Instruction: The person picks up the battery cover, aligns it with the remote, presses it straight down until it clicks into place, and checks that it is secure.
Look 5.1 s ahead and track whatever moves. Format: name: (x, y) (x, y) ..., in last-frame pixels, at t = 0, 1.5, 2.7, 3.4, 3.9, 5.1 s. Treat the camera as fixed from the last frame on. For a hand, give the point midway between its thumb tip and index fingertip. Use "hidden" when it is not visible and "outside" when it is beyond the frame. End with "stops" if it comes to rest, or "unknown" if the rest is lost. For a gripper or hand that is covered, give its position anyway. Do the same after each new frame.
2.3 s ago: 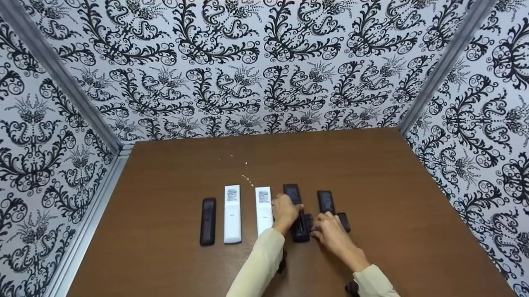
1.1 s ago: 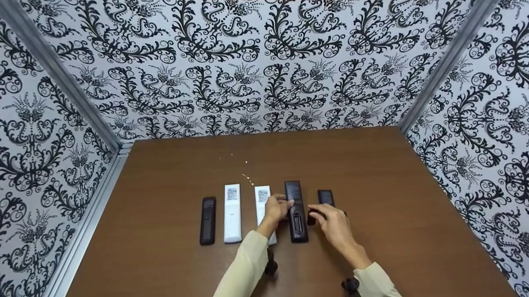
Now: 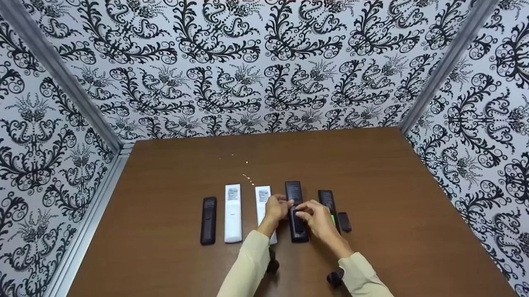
left hand: (292, 203) (291, 202) (293, 203) (292, 204) (314, 205) (329, 207)
right hand: (298, 214) (302, 211) (303, 211) (308, 214) (331, 217) (347, 233)

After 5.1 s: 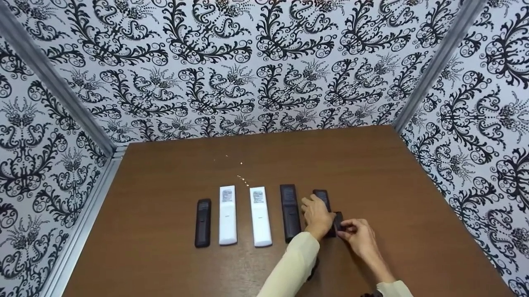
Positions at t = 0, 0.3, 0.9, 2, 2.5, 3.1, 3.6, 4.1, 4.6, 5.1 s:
right hand: (342, 233) (342, 233) (342, 232) (346, 223) (345, 211) (333, 213) (331, 214) stops

